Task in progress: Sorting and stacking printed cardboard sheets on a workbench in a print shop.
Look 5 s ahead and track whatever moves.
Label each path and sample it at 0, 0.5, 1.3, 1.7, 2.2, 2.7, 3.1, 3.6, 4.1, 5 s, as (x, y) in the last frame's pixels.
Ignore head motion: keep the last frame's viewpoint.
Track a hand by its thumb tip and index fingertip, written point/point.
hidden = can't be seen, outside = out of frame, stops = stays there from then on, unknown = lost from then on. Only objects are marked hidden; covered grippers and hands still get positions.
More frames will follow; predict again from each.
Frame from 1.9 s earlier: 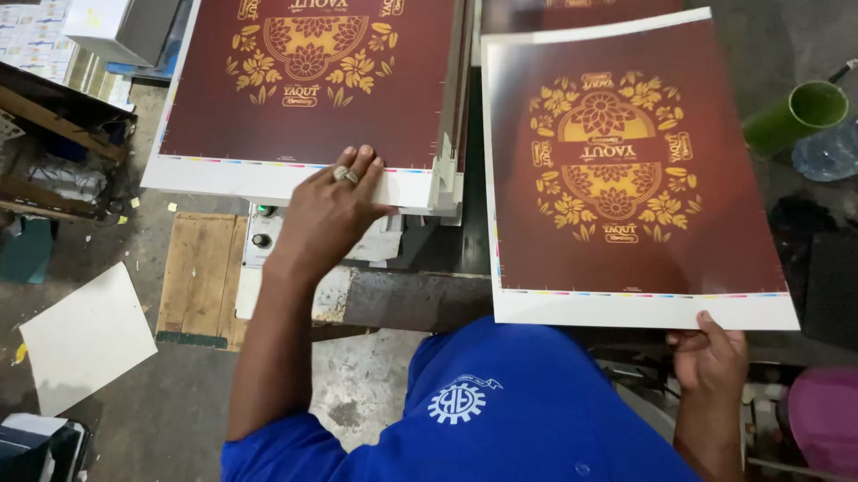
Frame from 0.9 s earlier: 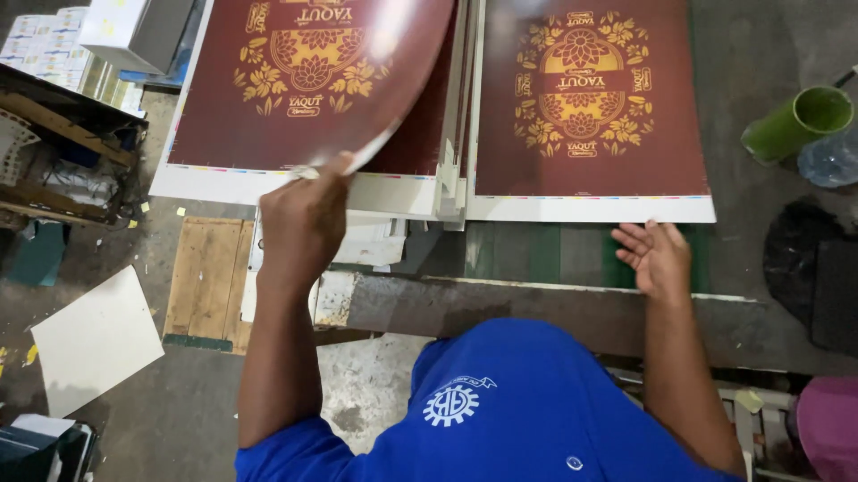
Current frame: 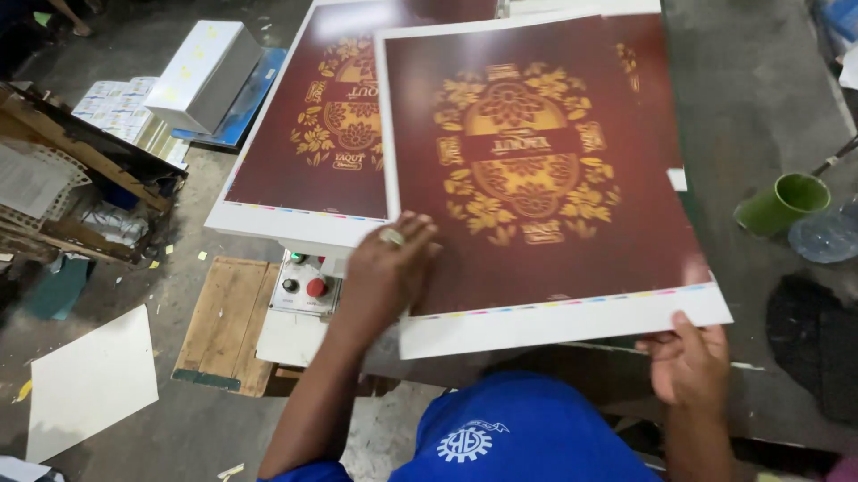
maroon and gold printed sheet: (534, 174) (616, 212) (592, 142) (592, 142) hidden hidden hidden hidden hidden hidden
maroon and gold printed sheet: (328, 120) (368, 122) (358, 121) (426, 143) (540, 163) (617, 213) (608, 203) (621, 148) (621, 148) hidden
maroon and gold printed sheet: hidden hidden (350, 121) (350, 121) (350, 121) (350, 121) (370, 121) (369, 117) (432, 124) (612, 211)
left hand: (439, 258)/(432, 233) (391, 242)/(392, 219) (366, 230)/(372, 212) (525, 285)/(521, 257) (420, 246)/(414, 217) (402, 244)/(388, 206) (394, 238)/(383, 213) (373, 197)/(360, 202) (450, 211)/(448, 200) (439, 268)/(400, 204)
right hand: (679, 317)/(679, 306) (730, 379)/(735, 367) (680, 287)/(683, 274) (573, 303)/(562, 282) (682, 319)/(683, 316) (723, 379)/(725, 374) (688, 360)/(695, 347) (674, 312)/(686, 302) (602, 273)/(593, 250) (704, 377)/(710, 364)

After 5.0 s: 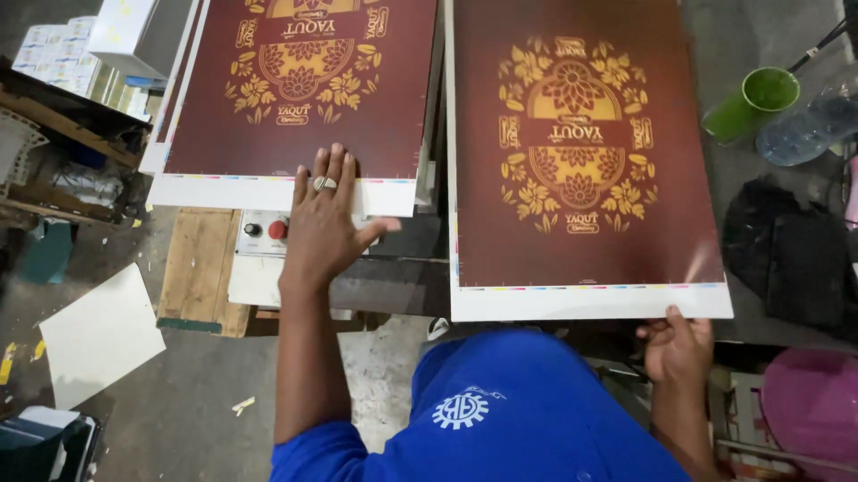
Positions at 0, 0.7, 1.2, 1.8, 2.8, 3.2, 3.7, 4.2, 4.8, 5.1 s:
maroon and gold printed sheet: (576, 145) (542, 109) (501, 66) hidden hidden hidden hidden hidden hidden hidden
maroon and gold printed sheet: (302, 70) (290, 81) (266, 71) (376, 99) (507, 147) (468, 105) hidden hidden hidden hidden
maroon and gold printed sheet: hidden hidden (112, 81) (112, 81) (223, 65) (189, 62) (291, 125) (527, 130) (526, 171) (525, 152)
maroon and gold printed sheet: hidden hidden hidden hidden hidden (316, 132) (316, 132) (316, 132) (229, 87) (237, 79)
left hand: (395, 221)/(345, 154) (342, 221)/(347, 195) (375, 209)/(371, 191) (331, 207)/(320, 178) (309, 184)/(303, 164) (251, 138)/(250, 132) (496, 266)/(489, 217) (351, 207)/(309, 140) (318, 209)/(303, 177) (306, 191)/(308, 171)
right hand: (671, 307)/(678, 294) (627, 233)/(631, 221) (553, 234)/(553, 213) (578, 245)/(582, 229) (631, 270)/(639, 258) (620, 245)/(617, 238) (581, 226)/(577, 209) (670, 296)/(680, 270) (651, 311)/(653, 302) (642, 287)/(652, 270)

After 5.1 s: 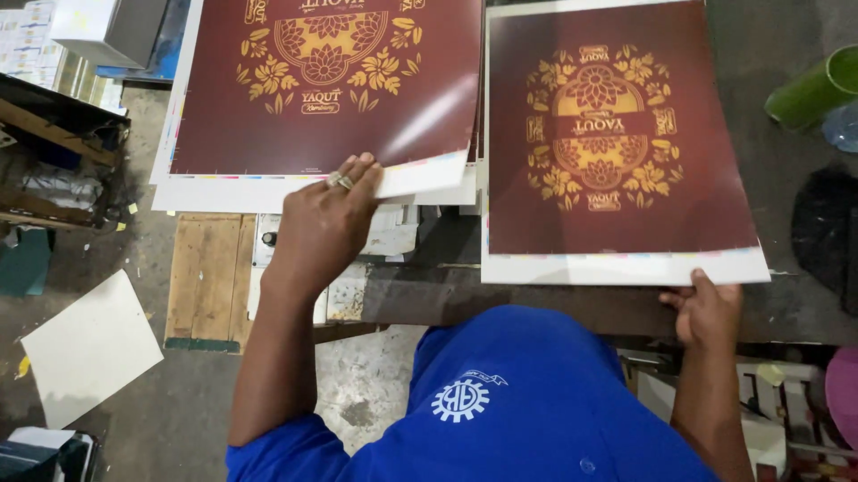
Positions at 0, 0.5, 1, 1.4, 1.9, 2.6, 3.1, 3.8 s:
maroon and gold printed sheet: (606, 137) (591, 74) hidden hidden hidden hidden hidden hidden
maroon and gold printed sheet: (328, 70) (325, 66) (482, 65) (621, 94) (620, 147) (618, 68) (618, 68) hidden
maroon and gold printed sheet: hidden (167, 121) (167, 121) (167, 121) (328, 68) (281, 53) (415, 79) (628, 100)
maroon and gold printed sheet: hidden hidden hidden hidden hidden (409, 124) (409, 124) (314, 52)
left hand: (369, 188)/(372, 167) (396, 189)/(390, 162) (506, 247)/(494, 194) (378, 207)/(357, 151) (371, 207)/(368, 159) (294, 144)/(295, 122) (527, 236)/(533, 190) (349, 194)/(348, 161)
right hand: (694, 271)/(703, 253) (659, 228)/(661, 211) (623, 207)/(618, 188) (712, 269)/(717, 257) (697, 287)/(702, 277) (682, 224)/(686, 215) (577, 219)/(555, 195) (718, 276)/(719, 269)

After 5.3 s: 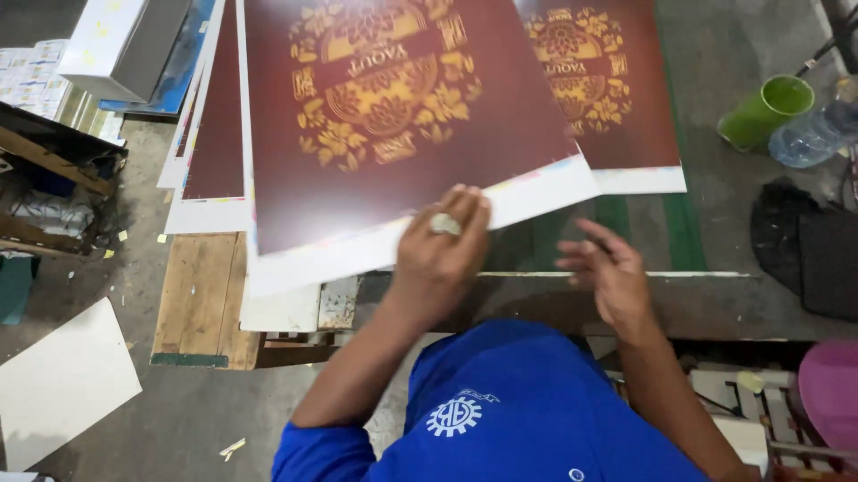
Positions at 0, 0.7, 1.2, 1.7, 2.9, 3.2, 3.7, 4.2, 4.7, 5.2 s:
maroon and gold printed sheet: (389, 100) (562, 138) (594, 184) (564, 139) (674, 112) hidden hidden hidden hidden hidden
maroon and gold printed sheet: (214, 134) (214, 134) (344, 104) (337, 108) (544, 131) (618, 159) (593, 191) (578, 110) (648, 87) hidden
maroon and gold printed sheet: hidden hidden hidden hidden (320, 102) (320, 102) (361, 89) (352, 95) (473, 115) (596, 134)
left hand: (479, 223)/(483, 197) (410, 228)/(380, 182) (361, 191)/(360, 184) (387, 215)/(378, 190) (432, 239)/(427, 216) (432, 246)/(390, 177) (374, 189)/(370, 177) (367, 198)/(369, 178) (539, 261)/(532, 224) (400, 190)/(368, 143)
right hand: (587, 245)/(580, 223) (674, 282)/(678, 268) (680, 318)/(680, 309) (620, 251)/(621, 238) (654, 272)/(657, 259) (708, 313)/(717, 299) (678, 313)/(686, 298) (655, 222)/(653, 213) (566, 245)/(556, 219) (673, 282)/(677, 265)

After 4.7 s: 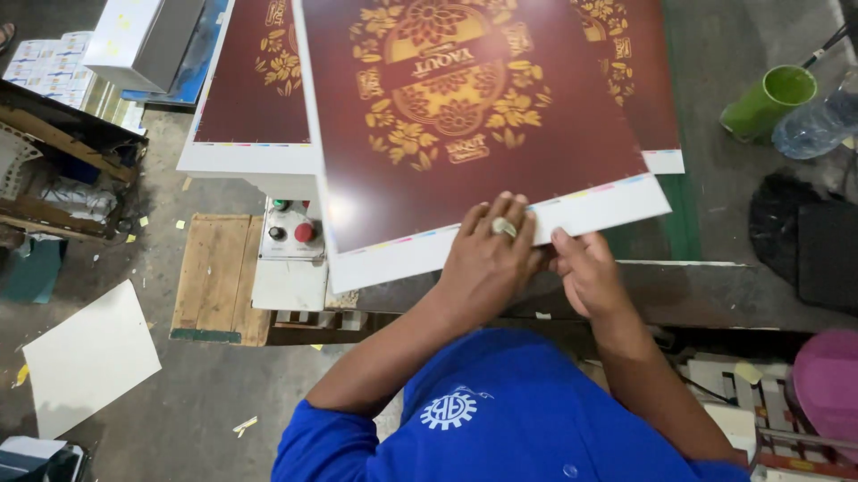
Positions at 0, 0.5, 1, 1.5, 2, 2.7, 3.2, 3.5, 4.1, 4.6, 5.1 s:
maroon and gold printed sheet: (456, 100) (585, 122) (616, 177) (586, 140) (573, 93) (573, 93) hidden hidden hidden hidden hidden
maroon and gold printed sheet: (255, 80) (255, 80) (322, 64) (338, 71) (312, 57) (497, 96) (609, 152) (591, 171) (568, 104) (568, 104) hidden
maroon and gold printed sheet: hidden hidden hidden hidden (416, 126) (416, 126) (331, 75) (335, 79) (326, 77) (442, 92) (586, 136)
left hand: (531, 250)/(523, 213) (397, 181)/(365, 135) (369, 177)/(351, 147) (394, 195)/(376, 169) (328, 138)/(330, 129) (439, 206)/(432, 174) (359, 160)/(356, 157) (375, 173)/(376, 158) (364, 172)/(367, 154) (534, 270)/(530, 230) (405, 214)/(365, 147)
right hand: (561, 236)/(552, 211) (672, 275)/(677, 259) (683, 317)/(688, 307) (630, 263)/(636, 251) (625, 256)/(631, 240) (632, 250)/(635, 232) (704, 319)/(711, 313) (676, 314)/(685, 299) (660, 254)/(668, 241) (563, 239)/(560, 221) (685, 292)/(693, 271)

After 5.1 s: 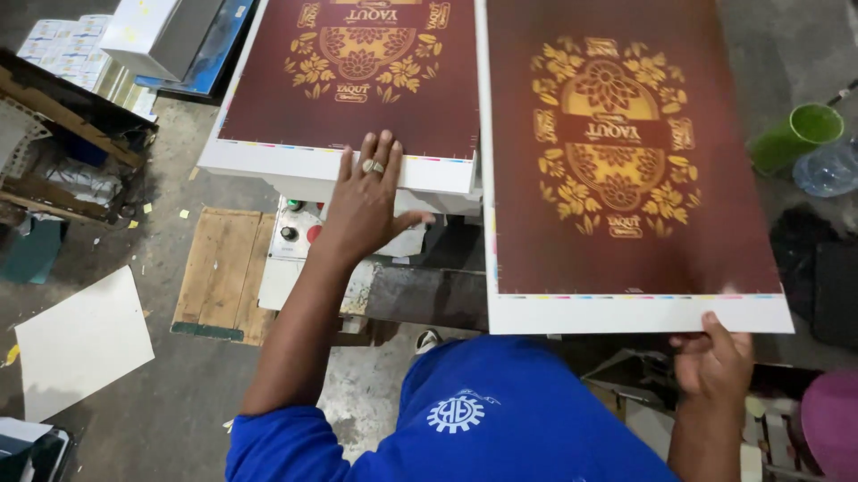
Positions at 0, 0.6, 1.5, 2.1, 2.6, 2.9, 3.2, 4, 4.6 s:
maroon and gold printed sheet: (622, 147) (640, 191) (634, 109) (634, 109) (634, 109) hidden hidden hidden hidden
maroon and gold printed sheet: (359, 64) (358, 66) (419, 81) (562, 117) (640, 196) (623, 190) (613, 165) (671, 105) hidden
maroon and gold printed sheet: hidden hidden (302, 80) (302, 80) (369, 76) (382, 68) (381, 73) (504, 117) (634, 161)
left hand: (429, 215)/(394, 144) (385, 157)/(379, 134) (459, 218)/(461, 191) (453, 201)/(447, 172) (387, 176)/(389, 152) (399, 171)/(390, 164) (394, 161)/(394, 152) (549, 278)/(553, 244) (445, 206)/(410, 139)
right hand: (707, 313)/(718, 292) (702, 336)/(710, 319) (634, 273)/(637, 255) (666, 276)/(676, 253) (721, 350)/(732, 338) (699, 330)/(708, 318) (681, 290)/(686, 276) (574, 263)/(567, 242) (712, 318)/(720, 309)

